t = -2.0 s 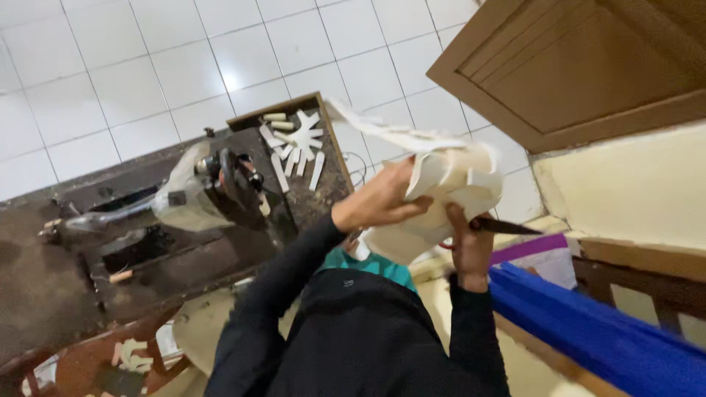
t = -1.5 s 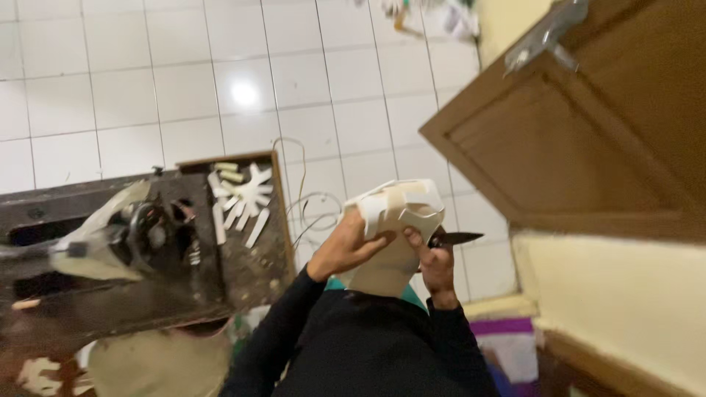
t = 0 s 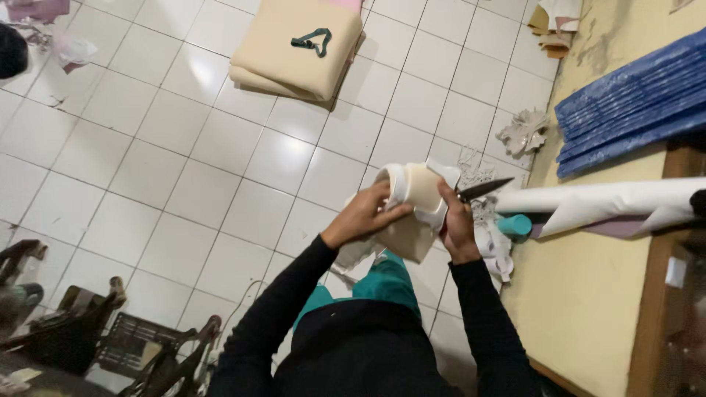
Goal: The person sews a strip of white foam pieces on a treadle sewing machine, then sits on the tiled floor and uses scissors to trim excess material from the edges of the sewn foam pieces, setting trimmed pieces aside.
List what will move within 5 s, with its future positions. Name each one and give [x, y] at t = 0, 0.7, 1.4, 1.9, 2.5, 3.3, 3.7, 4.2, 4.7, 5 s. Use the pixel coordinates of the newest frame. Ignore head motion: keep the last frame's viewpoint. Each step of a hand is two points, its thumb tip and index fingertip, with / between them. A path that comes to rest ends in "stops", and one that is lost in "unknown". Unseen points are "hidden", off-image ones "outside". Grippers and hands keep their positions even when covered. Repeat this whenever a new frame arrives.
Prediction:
red-handled scissors: [466, 195] [518, 48] [384, 175] [407, 195] [428, 196] [360, 203] stops
long cream strip with white foam pieces: [408, 204] [524, 2] [404, 123] [394, 139] stops
short cream strip with white foam pieces: [424, 193] [474, 34] [381, 153] [383, 157] [382, 167] stops
small bunch of white foam cutouts: hidden [410, 183] [410, 183] [410, 183] [410, 183] [409, 183] [402, 183] [416, 180] [427, 198] [418, 199]
left hand: [407, 209]/[406, 193] [460, 40]/[453, 20] [355, 162]/[350, 146] [339, 169]/[341, 153] [365, 167]/[360, 162] [364, 195]/[364, 198] [366, 196]/[364, 199] [364, 198]/[362, 201] [366, 194]/[364, 197] [363, 189]/[364, 190]
right hand: [442, 186]/[432, 181] [497, 42]/[493, 56] [379, 175]/[382, 171] [401, 194]/[404, 202] [420, 202]/[424, 198] [396, 178]/[426, 179] [394, 185]/[407, 173] [411, 185]/[420, 172] [406, 191]/[415, 181] [361, 208]/[365, 196]

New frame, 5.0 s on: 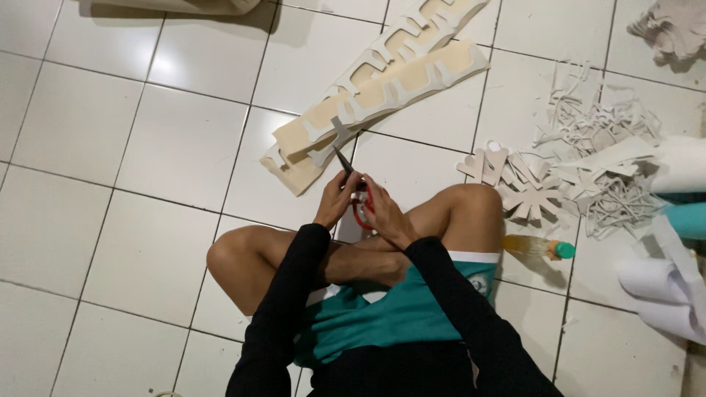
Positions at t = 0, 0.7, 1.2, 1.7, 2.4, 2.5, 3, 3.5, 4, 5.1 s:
red-handled scissors: [355, 185] [392, 174] [385, 177] [367, 232] [369, 214] [373, 213] [394, 195] [385, 221] [375, 225] [389, 220]
short cream strip with white foam pieces: [381, 97] [364, 74] [361, 162] [338, 160] [345, 174] [345, 179] [381, 177] stops
white U-shaped foam piece on cream backing: hidden hidden hidden hidden hidden hidden [354, 212] [321, 175] [315, 186] [318, 190]
left hand: [356, 158]/[361, 161] [308, 84]/[311, 86] [344, 174]/[349, 176] [321, 160]/[321, 156] [343, 187]/[339, 182] [347, 193]/[342, 187] [346, 243]/[347, 239] [337, 183]/[340, 178] [335, 190]/[340, 187] [344, 200]/[345, 212]
right hand: [360, 201]/[365, 174] [395, 156]/[377, 169] [360, 168]/[360, 168] [367, 224]/[359, 235] [365, 211]/[361, 225] [367, 210]/[361, 223] [375, 203]/[377, 192] [368, 222]/[374, 211] [367, 229]/[361, 229] [386, 227]/[375, 231]

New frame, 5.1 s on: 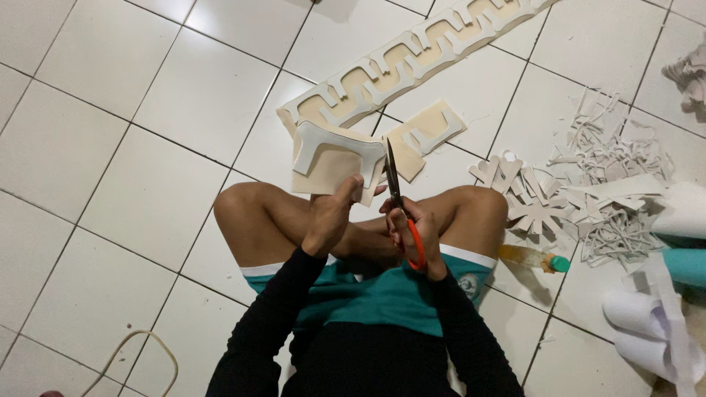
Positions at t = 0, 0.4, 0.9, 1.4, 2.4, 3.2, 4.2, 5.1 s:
red-handled scissors: [399, 205] [410, 209] [404, 216] [403, 216] [405, 215] [408, 224] [420, 217] [408, 217]
short cream strip with white foam pieces: [419, 137] [419, 137] [419, 137] [419, 137] [419, 137] [419, 137] [419, 137] [401, 143]
white U-shaped foam piece on cream backing: [336, 161] [339, 140] [344, 150] [354, 169] [372, 202] [353, 215] [263, 144] [258, 139]
left hand: [359, 176]/[358, 189] [353, 172]/[353, 176] [350, 183]/[352, 176] [375, 192]/[375, 180] [365, 174]/[365, 162] [364, 192]/[370, 170] [251, 133]/[217, 133] [381, 178]/[357, 158]
right hand: [396, 209]/[383, 214] [406, 216]/[394, 215] [405, 223]/[387, 225] [401, 221]/[390, 232] [404, 224]/[389, 227] [409, 232]/[395, 237] [424, 214]/[406, 226] [402, 217]/[397, 225]

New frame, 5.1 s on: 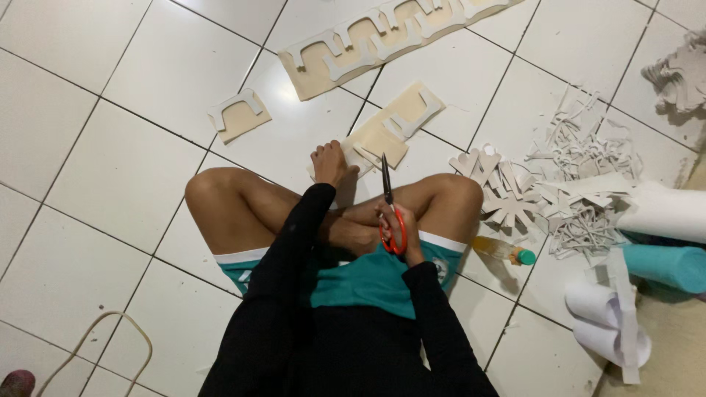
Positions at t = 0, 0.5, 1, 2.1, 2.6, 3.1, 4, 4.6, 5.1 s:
red-handled scissors: [389, 205] [437, 199] [409, 205] [357, 184] [388, 196] [467, 258] [424, 211] [371, 203] [380, 200]
short cream strip with white foam pieces: [381, 132] [390, 219] [362, 185] [285, 99] hidden hidden hidden hidden hidden
white U-shaped foam piece on cream backing: hidden hidden hidden hidden [339, 133] [450, 181] [395, 139] [315, 147] [328, 157]
left hand: [364, 165]/[341, 143] [366, 177]/[383, 177] [367, 178]/[381, 194] [321, 122]/[323, 120] [360, 150]/[361, 143] [468, 203]/[468, 218] [413, 161]/[413, 168] [343, 159]/[343, 155] [352, 176]/[353, 175]
right hand: [383, 205]/[378, 213] [415, 193]/[416, 186] [382, 192]/[390, 197] [352, 184]/[337, 185] [386, 200]/[367, 194] [470, 257]/[444, 262] [420, 214]/[404, 204] [368, 204]/[352, 202] [378, 201]/[364, 214]

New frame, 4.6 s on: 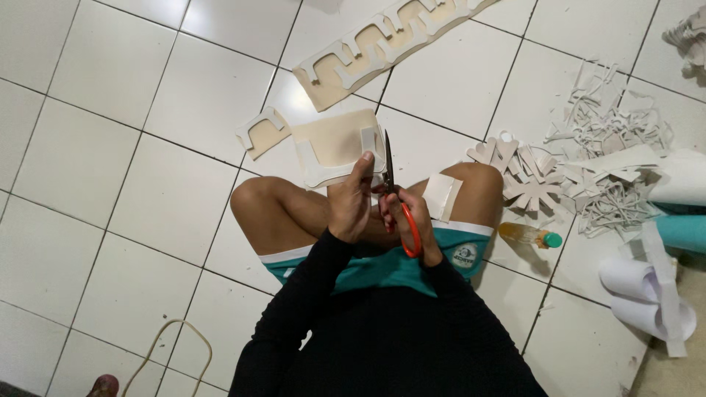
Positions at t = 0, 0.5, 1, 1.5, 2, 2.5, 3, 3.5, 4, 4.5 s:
red-handled scissors: [394, 195] [402, 191] [438, 170] [410, 183] [407, 195] [406, 210] [414, 220] [408, 213] [413, 201] [413, 215]
white U-shaped foam piece on cream backing: [338, 150] [350, 157] [375, 197] [333, 150] [331, 156] [332, 165] [364, 187] [346, 181] [377, 203] [343, 215]
left hand: [364, 158]/[363, 154] [374, 172]/[375, 171] [350, 190]/[367, 187] [352, 144]/[369, 134] [349, 157]/[356, 147] [357, 183]/[349, 166] [381, 202]/[377, 169] [359, 159]/[360, 150] [374, 177]/[376, 152] [357, 192]/[365, 171]
right hand: [391, 196]/[376, 196] [400, 192]/[389, 206] [406, 179]/[417, 166] [394, 194]/[394, 182] [405, 203]/[397, 212] [411, 227]/[400, 228] [412, 229]/[404, 236] [404, 224]/[403, 231] [416, 227]/[392, 208] [408, 226]/[406, 231]

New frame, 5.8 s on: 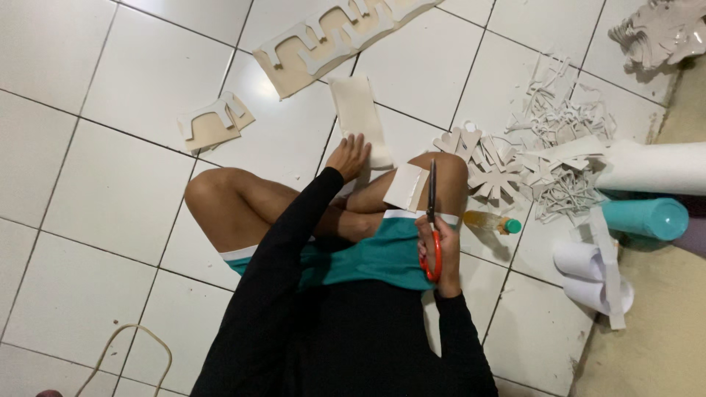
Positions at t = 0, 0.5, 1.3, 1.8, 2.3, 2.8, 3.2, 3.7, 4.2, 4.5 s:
red-handled scissors: [431, 223] [410, 163] [375, 173] [348, 183] [345, 172] [347, 177] [344, 180] [352, 175] [350, 168] [349, 169]
short cream strip with white foam pieces: [360, 121] [363, 184] [319, 114] [308, 112] [302, 113] [305, 121] [300, 121] [301, 131] [347, 136] [347, 136]
left hand: [371, 155]/[376, 129] [371, 142]/[361, 95] [304, 130]/[302, 109] [301, 130]/[296, 113] [299, 123]/[293, 113] [307, 133]/[301, 123] [295, 129]/[292, 118] [307, 139]/[304, 128] [312, 147]/[307, 135] [311, 149]/[306, 137]
right hand: [420, 219]/[416, 226] [381, 171]/[399, 159] [358, 180]/[365, 172] [334, 190]/[340, 184] [340, 181]/[327, 176] [340, 185]/[334, 184] [338, 190]/[325, 173] [344, 180]/[331, 181] [347, 176]/[342, 189] [346, 176]/[345, 191]

